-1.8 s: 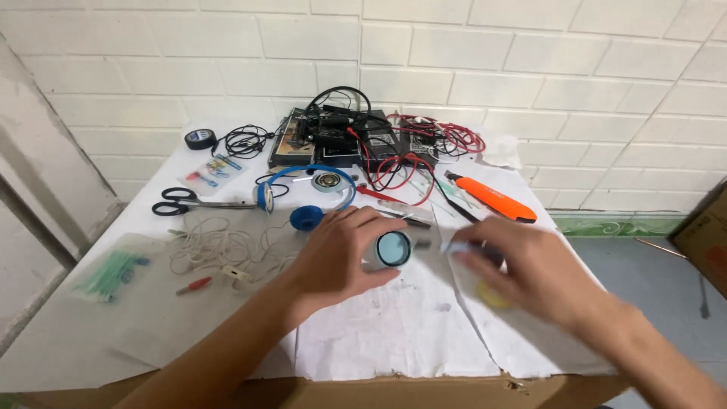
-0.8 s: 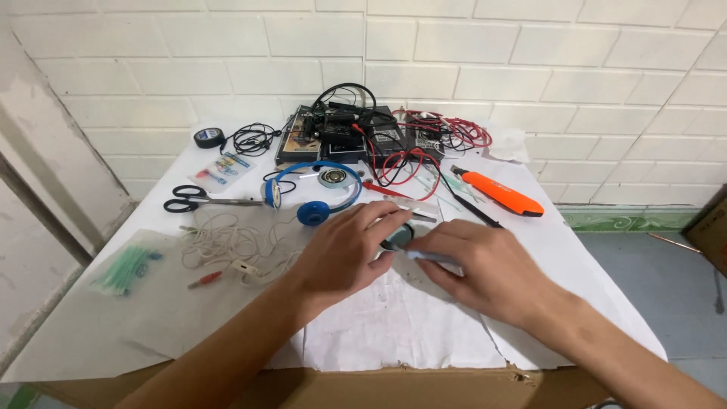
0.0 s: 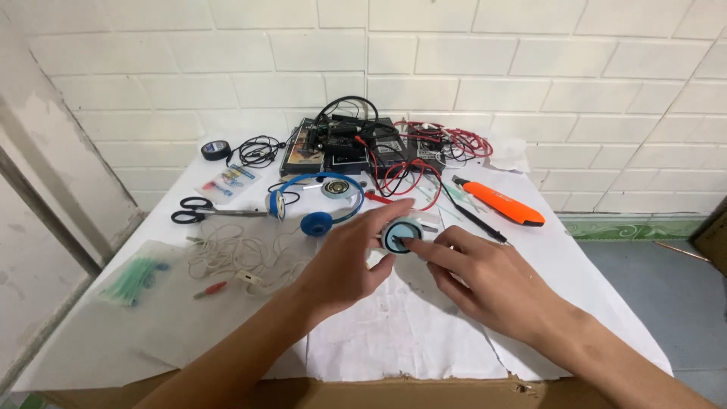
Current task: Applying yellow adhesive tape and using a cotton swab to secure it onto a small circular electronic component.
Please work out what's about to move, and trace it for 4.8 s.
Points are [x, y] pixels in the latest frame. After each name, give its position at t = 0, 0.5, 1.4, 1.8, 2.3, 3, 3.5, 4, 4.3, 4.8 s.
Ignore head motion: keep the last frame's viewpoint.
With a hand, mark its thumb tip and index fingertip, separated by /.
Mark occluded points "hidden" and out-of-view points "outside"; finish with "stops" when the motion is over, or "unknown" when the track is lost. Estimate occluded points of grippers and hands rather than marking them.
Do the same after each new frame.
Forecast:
light blue round earcup cap: [401, 235] [408, 228] [426, 248] [438, 255] [406, 268] [346, 238] [398, 229] [422, 254] [423, 259] [430, 262]
small blue-handled brush tool: [402, 242] [439, 237] [466, 269] [476, 275] [464, 262] [457, 250] [476, 242] [475, 256] [475, 264] [474, 277]
left hand: [397, 258]/[408, 202] [410, 261]/[415, 199] [436, 291]/[434, 217] [444, 300]/[446, 224] [399, 228]/[397, 217] [356, 224]/[353, 216] [395, 220]/[384, 213] [398, 243]/[392, 246] [402, 291]/[424, 235] [429, 290]/[447, 257]
right hand: [438, 269]/[407, 244] [448, 244]/[418, 220] [450, 276]/[426, 262] [470, 278]/[440, 266] [453, 264]/[435, 256] [442, 255]/[424, 248] [473, 247]/[445, 236] [451, 280]/[442, 263] [450, 283]/[435, 272] [463, 284]/[439, 277]

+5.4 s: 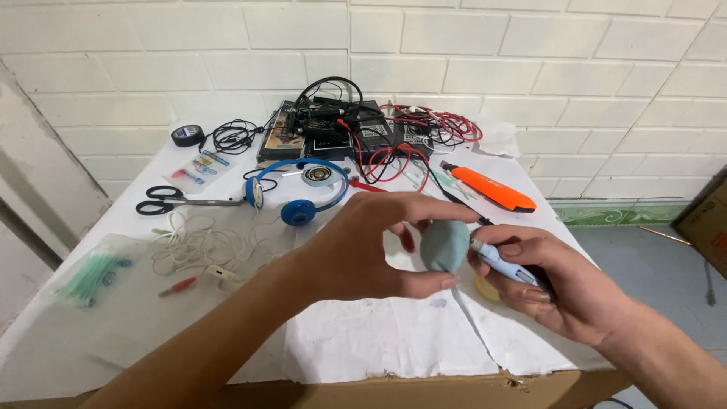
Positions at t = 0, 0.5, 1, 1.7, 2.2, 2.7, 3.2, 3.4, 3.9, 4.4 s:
light blue round earcup cap: [444, 245] [430, 230] [403, 236] [403, 247] [411, 234] [406, 234] [418, 213] [405, 218] [381, 229] [381, 229]
small blue-handled brush tool: [505, 267] [491, 279] [478, 244] [493, 288] [485, 267] [467, 279] [468, 256] [468, 247] [502, 250] [547, 294]
left hand: [447, 282]/[472, 222] [443, 240]/[450, 238] [430, 209]/[424, 243] [453, 262]/[429, 234] [451, 264]/[449, 234] [436, 242]/[468, 208] [431, 212]/[463, 229] [427, 209]/[453, 216] [370, 174]/[381, 166] [499, 305]/[486, 261]
right hand: [498, 257]/[480, 267] [473, 277]/[432, 267] [461, 253]/[436, 227] [466, 273]/[439, 282] [472, 252]/[439, 237] [455, 289]/[418, 270] [447, 272]/[423, 241] [471, 255]/[437, 245] [503, 253]/[477, 249] [540, 307]/[518, 287]

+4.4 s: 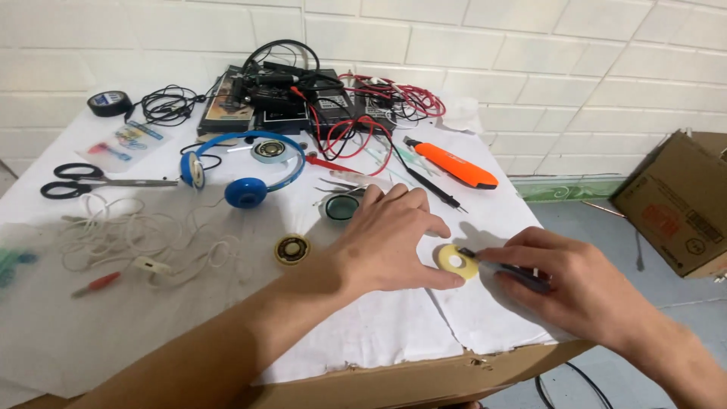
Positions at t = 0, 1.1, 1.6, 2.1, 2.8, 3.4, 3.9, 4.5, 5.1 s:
small blue-handled brush tool: [508, 269] [547, 271] [467, 242] [528, 248] [395, 305] [413, 292] [416, 286] [426, 298] [434, 311]
yellow tape ring: [457, 261] [453, 265] [440, 257] [440, 258] [364, 296] stops
left hand: [462, 284]/[449, 239] [452, 285]/[447, 254] [388, 260]/[390, 242] [436, 272]/[428, 272] [352, 315]/[348, 274] [355, 317]/[356, 270] [355, 317]/[367, 241] [363, 305]/[356, 285] [364, 307]/[358, 287]
right hand: [501, 283]/[479, 263] [533, 260]/[505, 247] [468, 252]/[449, 240] [521, 244]/[503, 233] [382, 318]/[354, 299] [398, 305]/[375, 283] [401, 300]/[381, 279] [418, 311]/[395, 289] [428, 322]/[402, 300]

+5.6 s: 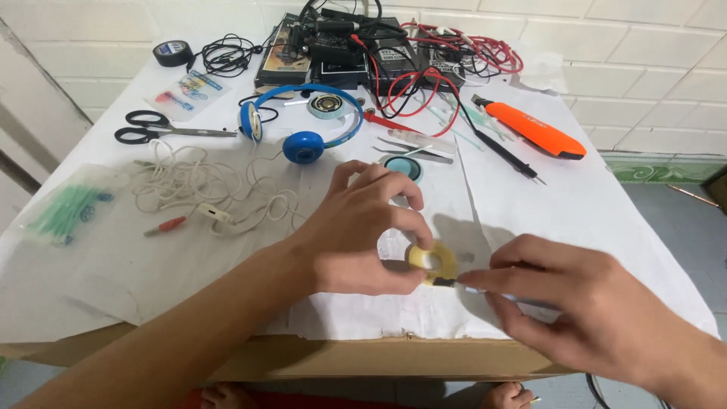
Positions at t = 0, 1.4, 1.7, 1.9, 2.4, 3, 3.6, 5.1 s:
small blue-handled brush tool: [500, 294] [502, 289] [509, 300] [531, 316] [523, 258] [495, 267] [479, 236] [463, 214]
yellow tape ring: [432, 261] [433, 265] [433, 264] [433, 264] [428, 257] [425, 261] [420, 242] [417, 238]
left hand: [419, 274]/[420, 254] [421, 277]/[421, 257] [421, 277]/[421, 256] [420, 277]/[421, 254] [414, 255]/[419, 238] [411, 269]/[405, 255] [409, 242]/[405, 233] [420, 269]/[416, 214]
right hand: [496, 304]/[462, 289] [492, 300]/[460, 281] [500, 305]/[465, 288] [521, 325]/[485, 317] [514, 270]/[479, 252] [483, 281]/[455, 263] [464, 253]/[447, 229] [453, 227]/[427, 217]

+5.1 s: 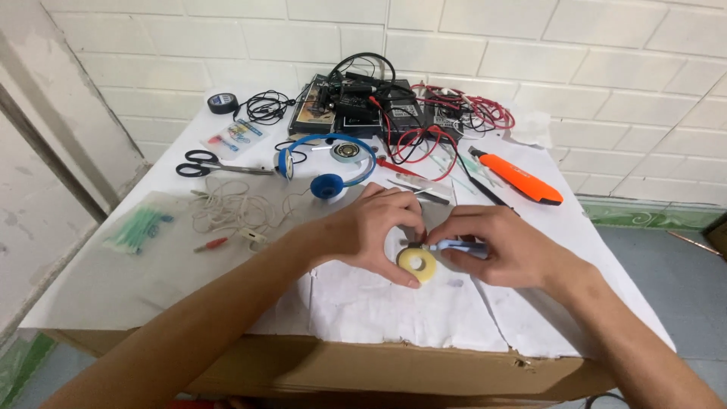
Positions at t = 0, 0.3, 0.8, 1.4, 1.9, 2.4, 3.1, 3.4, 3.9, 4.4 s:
small blue-handled brush tool: [452, 245] [456, 245] [455, 254] [469, 255] [498, 244] [474, 263] [453, 277] [456, 275] [482, 266] [475, 283]
yellow tape ring: [416, 264] [417, 264] [418, 266] [417, 265] [424, 259] [424, 273] [423, 275] [423, 275] [425, 272] [434, 260]
left hand: [417, 288]/[416, 244] [414, 289]/[412, 246] [415, 287]/[417, 247] [406, 262]/[397, 248] [413, 265]/[410, 266] [413, 274]/[408, 255] [407, 272]/[387, 253] [408, 271]/[388, 255] [406, 277]/[385, 252] [418, 264]/[418, 258]
right hand: [444, 256]/[424, 247] [443, 256]/[424, 244] [441, 265]/[421, 253] [461, 265]/[443, 252] [491, 252]/[472, 239] [461, 274]/[441, 261] [441, 284]/[430, 276] [441, 284]/[434, 272] [472, 273]/[458, 259] [468, 294]/[449, 281]

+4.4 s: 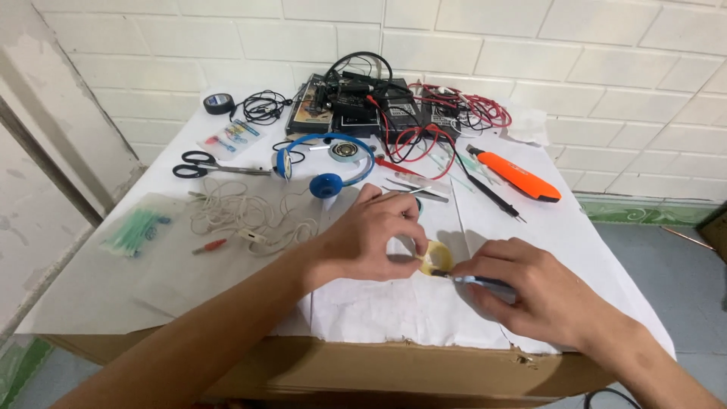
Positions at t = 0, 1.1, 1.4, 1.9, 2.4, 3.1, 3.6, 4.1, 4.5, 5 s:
light blue round earcup cap: [417, 206] [417, 206] [417, 206] [417, 206] [417, 206] [417, 206] [411, 220] [404, 230] stops
small blue-handled brush tool: [477, 281] [470, 239] [480, 242] [493, 253] [493, 250] hidden hidden hidden hidden hidden
yellow tape ring: [435, 258] [432, 256] [432, 256] [433, 255] [433, 256] [433, 255] [436, 258] [438, 269] [439, 274] [419, 236]
left hand: [419, 262]/[420, 256] [412, 262]/[406, 241] [412, 260]/[408, 241] [419, 264]/[425, 248] [432, 274]/[428, 250] [410, 232]/[400, 194] [410, 240]/[411, 208] [396, 209]/[399, 201] stops
right hand: [470, 292]/[450, 279] [461, 248]/[452, 232] [468, 253]/[458, 237] [491, 265]/[468, 250] [484, 257]/[466, 245] [438, 273]/[443, 235] [439, 276]/[434, 240] [446, 293]/[438, 247] [449, 298]/[435, 254] [427, 256]/[418, 219]

